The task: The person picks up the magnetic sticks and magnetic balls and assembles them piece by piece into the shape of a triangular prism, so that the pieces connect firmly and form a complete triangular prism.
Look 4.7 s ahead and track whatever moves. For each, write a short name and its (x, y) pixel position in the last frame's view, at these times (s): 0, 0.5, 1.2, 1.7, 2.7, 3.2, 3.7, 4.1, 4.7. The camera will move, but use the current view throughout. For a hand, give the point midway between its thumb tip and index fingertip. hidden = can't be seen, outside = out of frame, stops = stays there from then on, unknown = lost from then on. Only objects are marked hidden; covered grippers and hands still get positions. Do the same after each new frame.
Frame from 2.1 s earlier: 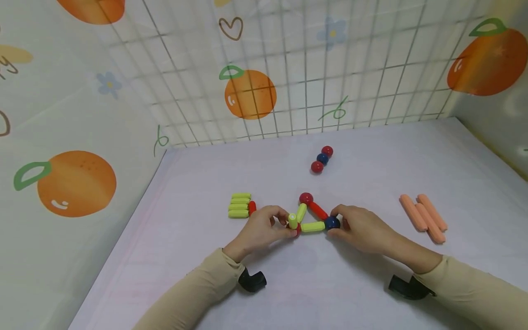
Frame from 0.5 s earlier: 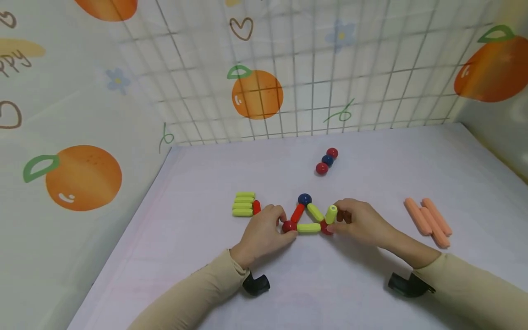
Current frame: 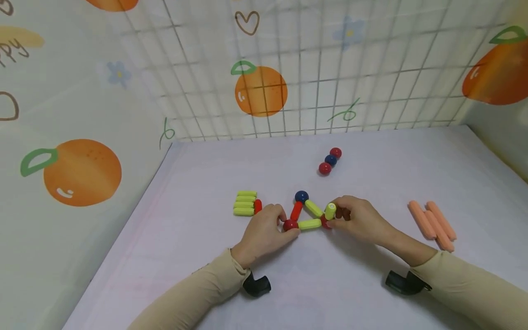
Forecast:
red magnetic ball: (325, 169) (325, 169) (327, 172) (334, 189) (333, 199) stops
left hand: (290, 228) (280, 225) (285, 228) (286, 227) (286, 227) (286, 227) (270, 219) (238, 213) (239, 216)
right hand: (326, 220) (326, 183) (323, 174) (329, 192) (327, 208) (327, 208) (328, 200) stops

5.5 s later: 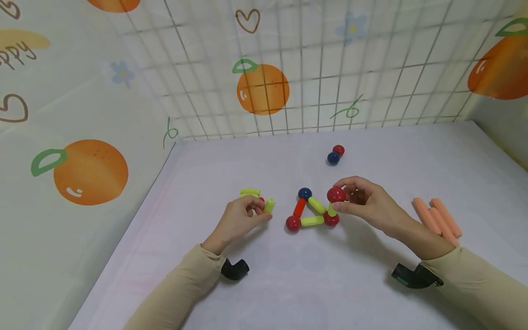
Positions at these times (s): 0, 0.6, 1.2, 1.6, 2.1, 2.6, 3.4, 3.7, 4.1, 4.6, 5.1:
red magnetic ball: (336, 195) (336, 195) (336, 195) (336, 196) (335, 196) (335, 195) (326, 179) (321, 179) (306, 176) (305, 175) (309, 173)
yellow-green magnetic stick: (269, 207) (295, 211) (294, 214) (292, 214) (293, 215) (294, 216) (318, 224) (326, 225) (329, 215) stops
left hand: (266, 213) (291, 217) (290, 220) (290, 220) (289, 222) (290, 225) (290, 213) (286, 217) (287, 226) (286, 225) (285, 219)
right hand: (332, 196) (332, 196) (332, 196) (332, 197) (331, 197) (334, 208) (332, 209) (329, 201) (331, 161) (330, 162) (335, 167)

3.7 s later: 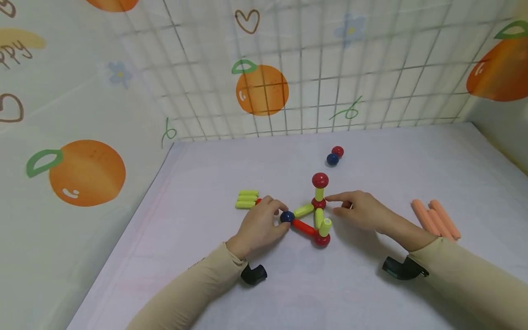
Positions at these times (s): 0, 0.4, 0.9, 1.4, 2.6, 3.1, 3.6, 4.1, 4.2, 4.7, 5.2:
magnetic stick-and-ball triangle frame: (310, 218) (307, 217) (305, 215) (306, 214) (309, 210) (311, 208) (312, 205) (312, 199) (311, 200) (306, 198) (308, 196)
red magnetic ball: (320, 181) (305, 178) (304, 177) (308, 175) (319, 173) (325, 173) (326, 171) (331, 171) (331, 173) (324, 182) (327, 179)
yellow-green magnetic stick: (325, 227) (329, 217) (327, 216) (326, 217) (323, 219) (319, 219) (318, 218) (309, 211) (303, 210) (290, 205) (290, 202)
blue magnetic ball: (332, 159) (332, 159) (331, 161) (337, 166) (329, 207) (323, 207) (322, 205) (311, 199) (306, 197) (290, 194) (290, 191)
left hand: (286, 218) (286, 228) (285, 227) (284, 221) (287, 210) (302, 223) (313, 228) (306, 219) (302, 218) (289, 211) (289, 209)
right hand: (328, 202) (330, 162) (329, 163) (335, 168) (325, 211) (336, 204) (339, 193) (326, 176) (326, 179) (322, 187) (325, 198)

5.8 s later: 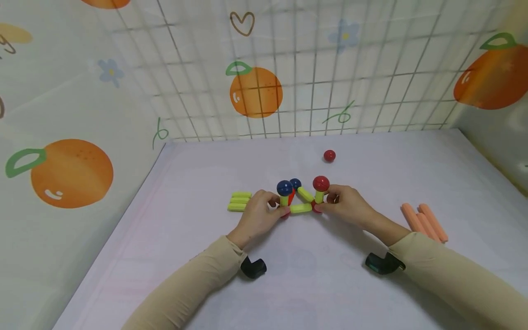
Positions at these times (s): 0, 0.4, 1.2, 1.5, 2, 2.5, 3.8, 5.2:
long peach magnetic stick: (434, 223) (434, 223) (434, 223) (434, 223) (436, 221) (435, 222) (315, 206) (308, 203)
right hand: (316, 204) (318, 206) (421, 211) (444, 225) (444, 228) (445, 230) (326, 215) (319, 214)

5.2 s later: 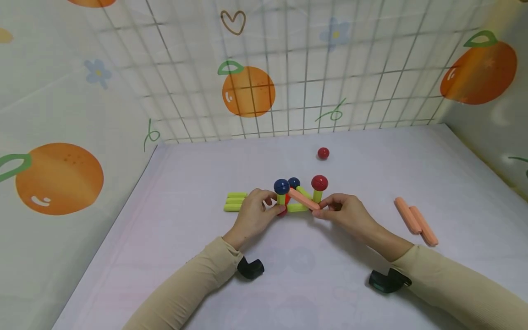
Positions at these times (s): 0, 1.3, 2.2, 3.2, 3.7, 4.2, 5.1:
left hand: (280, 204) (278, 205) (277, 205) (263, 202) (229, 206) stops

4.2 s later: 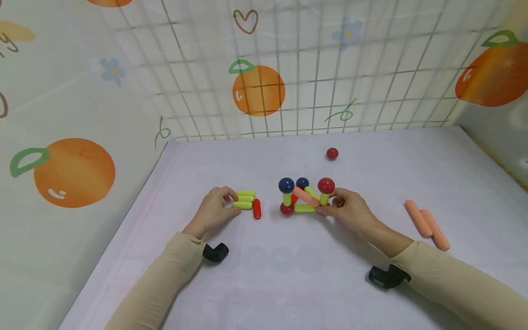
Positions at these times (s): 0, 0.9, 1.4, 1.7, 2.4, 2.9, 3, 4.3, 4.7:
yellow-green magnetic stick: (243, 205) (240, 206) (263, 192) (285, 186) (307, 183) stops
left hand: (238, 205) (239, 207) (260, 195) (280, 190) (302, 186) stops
right hand: (319, 205) (319, 205) (320, 205) (319, 204) (319, 205) (320, 205) (320, 205) (322, 186) (323, 186)

